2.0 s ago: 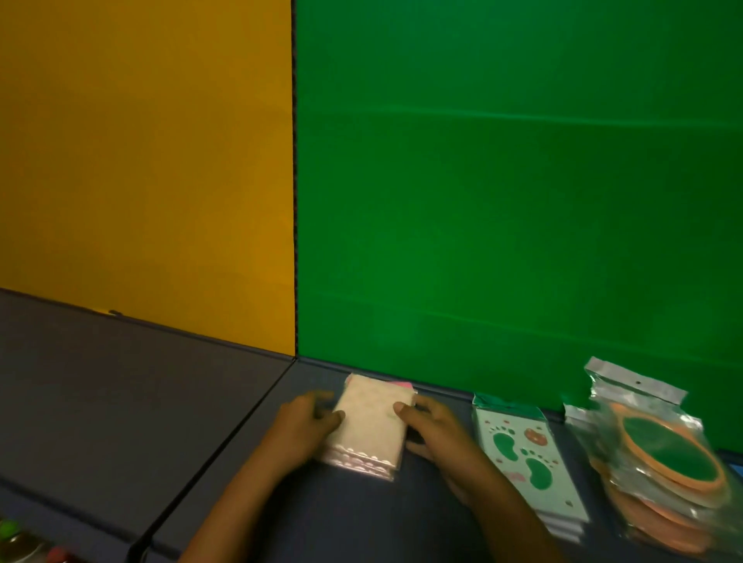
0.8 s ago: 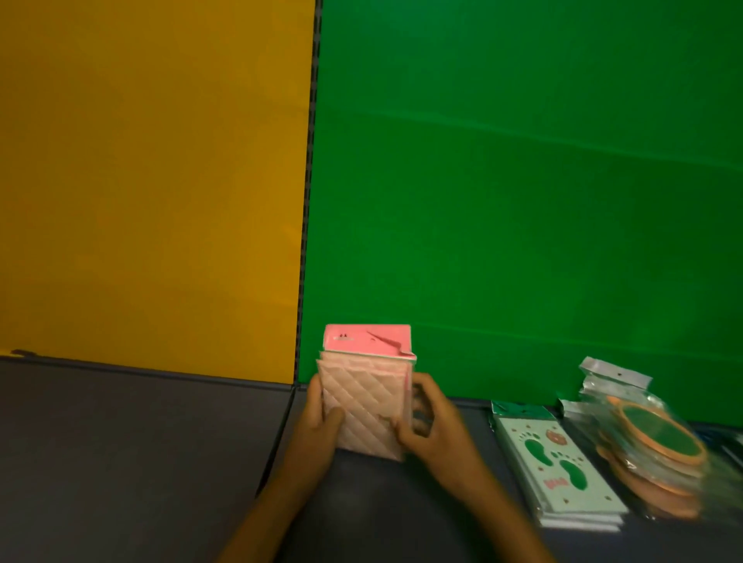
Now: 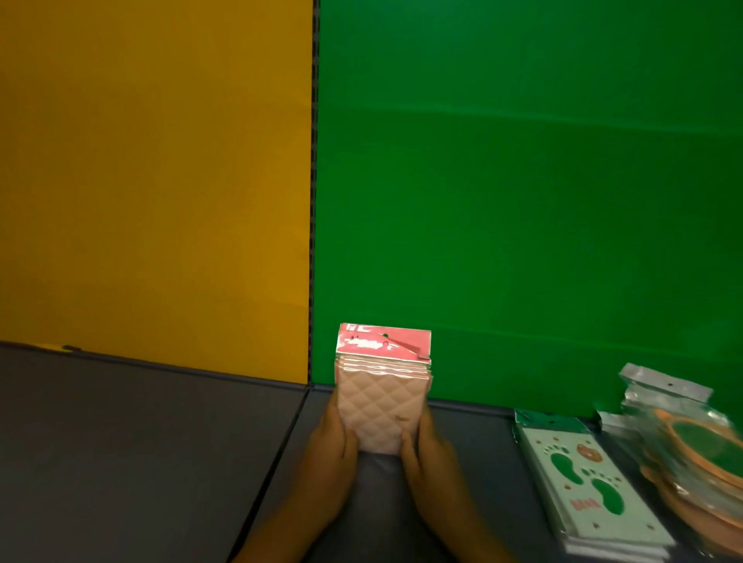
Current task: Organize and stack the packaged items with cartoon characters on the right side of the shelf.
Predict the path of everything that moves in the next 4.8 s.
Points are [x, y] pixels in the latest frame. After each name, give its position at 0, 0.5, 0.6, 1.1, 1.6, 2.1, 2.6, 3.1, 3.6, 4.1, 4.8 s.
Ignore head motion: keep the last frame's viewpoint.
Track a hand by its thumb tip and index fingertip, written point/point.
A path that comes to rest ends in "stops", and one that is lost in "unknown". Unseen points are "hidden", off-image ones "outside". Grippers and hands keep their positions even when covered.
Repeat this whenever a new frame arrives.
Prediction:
stack of pink quilted packages: [382, 395] [380, 397] [379, 399] [381, 397] [358, 419] [355, 461] [364, 464] [356, 465] stops
stack of white footprint-design packages: [590, 486] [590, 486] [590, 486] [590, 486] [590, 486] [590, 486] [590, 486] [571, 481] [547, 476] [516, 439] [527, 435]
left hand: [357, 420]/[344, 387] [350, 428]/[347, 399] [349, 430]/[347, 402] [341, 426]/[346, 405] [314, 432]/[322, 424] [320, 455]/[287, 482] [333, 457]/[327, 434] [570, 485]/[567, 497] [532, 487]/[534, 488] [514, 481]/[525, 459] [535, 469]/[515, 421]
right hand: [402, 429]/[414, 389] [408, 430]/[417, 394] [406, 431]/[417, 394] [412, 433]/[412, 400] [390, 441]/[388, 432] [387, 465]/[399, 496] [421, 465]/[432, 454] [592, 495]/[600, 473] [594, 477]/[585, 486] [560, 456]/[557, 410] [560, 482]/[558, 439]

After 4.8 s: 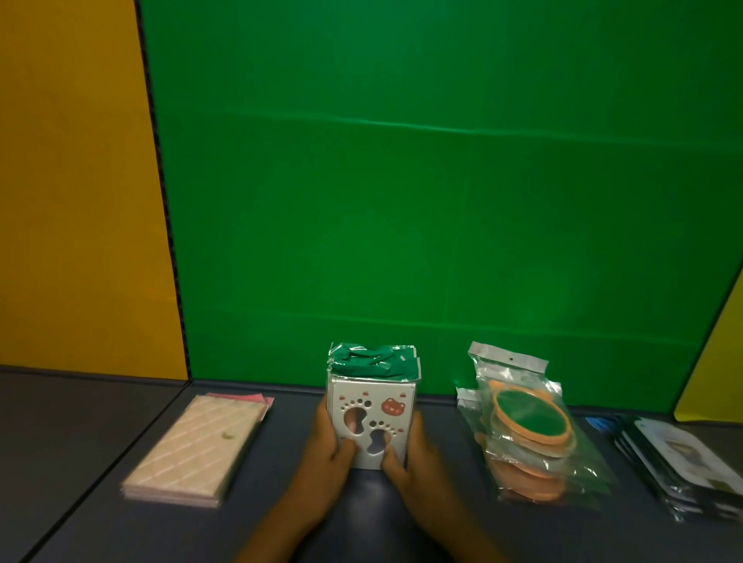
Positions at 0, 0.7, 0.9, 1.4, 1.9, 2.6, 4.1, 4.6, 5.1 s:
stack of white footprint-design packages: [371, 410] [370, 407] [369, 407] [370, 408] [321, 403] [338, 453] [348, 457] stops
stack of bagged round mirrors with ears: [528, 427] [528, 427] [528, 427] [528, 427] [528, 427] [528, 427] [525, 419] [500, 393] [515, 402]
left hand: [352, 436]/[347, 396] [344, 439]/[347, 398] [342, 442]/[345, 400] [332, 441]/[340, 413] [320, 461]/[339, 448] [302, 452]/[289, 475] [516, 405]/[515, 430] [517, 429]/[520, 415] [530, 440]/[497, 385]
right hand: [385, 448]/[390, 410] [384, 434]/[396, 398] [383, 435]/[396, 397] [386, 437]/[386, 420] [338, 408]/[369, 362] [363, 463]/[370, 495] [564, 417]/[551, 430] [536, 392]/[533, 372] [546, 446]/[552, 385]

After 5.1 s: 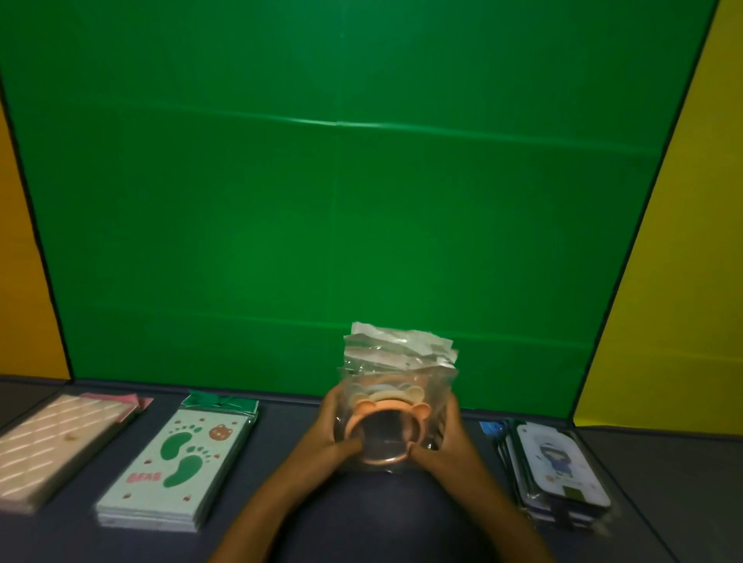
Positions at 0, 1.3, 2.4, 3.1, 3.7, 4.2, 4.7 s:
stack of bagged round mirrors with ears: [391, 406] [397, 411] [388, 411] [376, 410] [381, 408] [392, 408] [380, 407]
left hand: [373, 445]/[363, 387] [379, 429]/[368, 395] [367, 452]/[357, 392] [357, 443]/[352, 389] [373, 445]/[355, 388] [364, 420]/[352, 381] [368, 435]/[351, 391]
right hand: [407, 452]/[421, 388] [388, 445]/[390, 425] [391, 461]/[397, 414] [381, 453]/[394, 410] [374, 455]/[402, 403] [378, 458]/[385, 421] [368, 453]/[385, 408]

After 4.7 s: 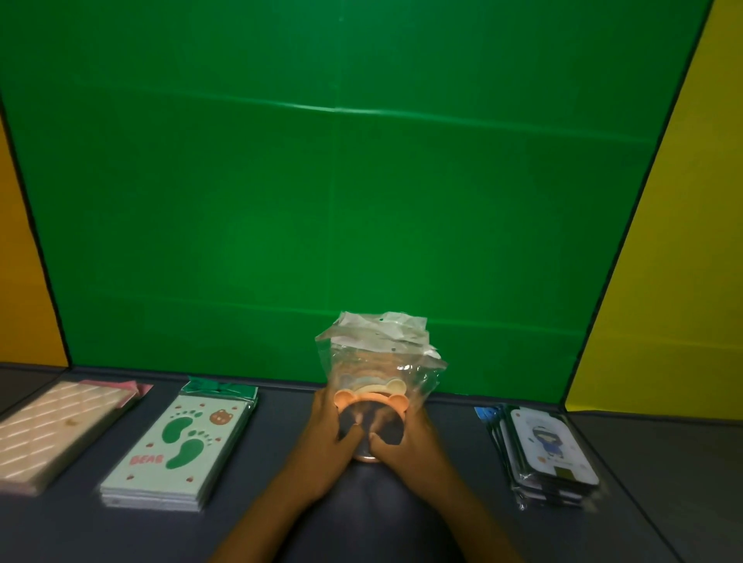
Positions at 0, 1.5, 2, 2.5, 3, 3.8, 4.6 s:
stack of bagged round mirrors with ears: [377, 392] [356, 414] [354, 416] [355, 416] [352, 422] [350, 430] [355, 431]
left hand: [366, 418]/[349, 376] [332, 394]/[332, 424] [330, 400]/[331, 428] [327, 399]/[326, 429] [326, 406]/[321, 433] [341, 374]/[327, 352] [534, 448]/[532, 455]
right hand: [366, 436]/[382, 392] [358, 407]/[364, 425] [370, 411]/[356, 429] [375, 403]/[364, 425] [372, 412]/[370, 427] [462, 407]/[478, 392] [572, 440]/[561, 441]

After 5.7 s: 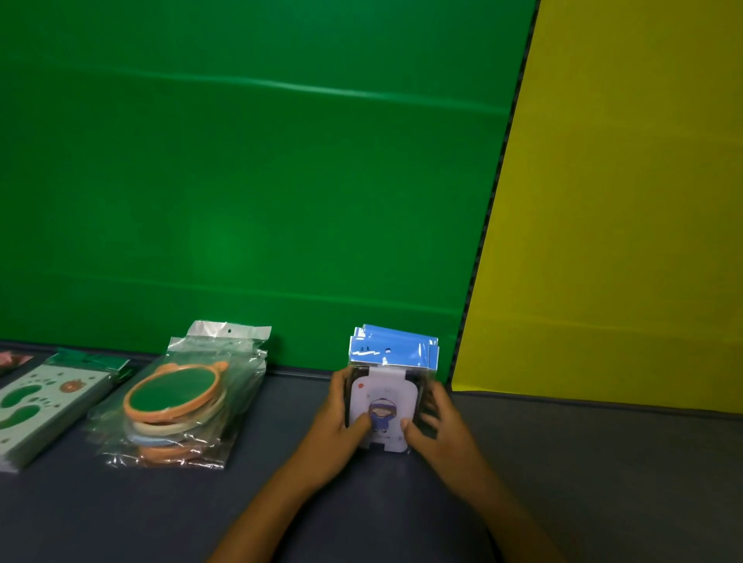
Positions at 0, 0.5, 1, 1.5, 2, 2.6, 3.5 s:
stack of cartoon character packages with blue tops: [388, 395] [387, 393] [384, 395] [368, 393] [365, 425] [371, 429] [357, 443]
left hand: [376, 416]/[369, 376] [367, 419]/[370, 371] [358, 427]/[361, 374] [341, 424]/[355, 389] [343, 438]/[354, 445] [344, 419]/[342, 439] [342, 413]/[333, 398]
right hand: [400, 422]/[408, 379] [389, 421]/[396, 382] [391, 428]/[396, 389] [384, 417]/[392, 380] [383, 411]/[391, 431] [388, 420]/[386, 444] [386, 419]/[410, 414]

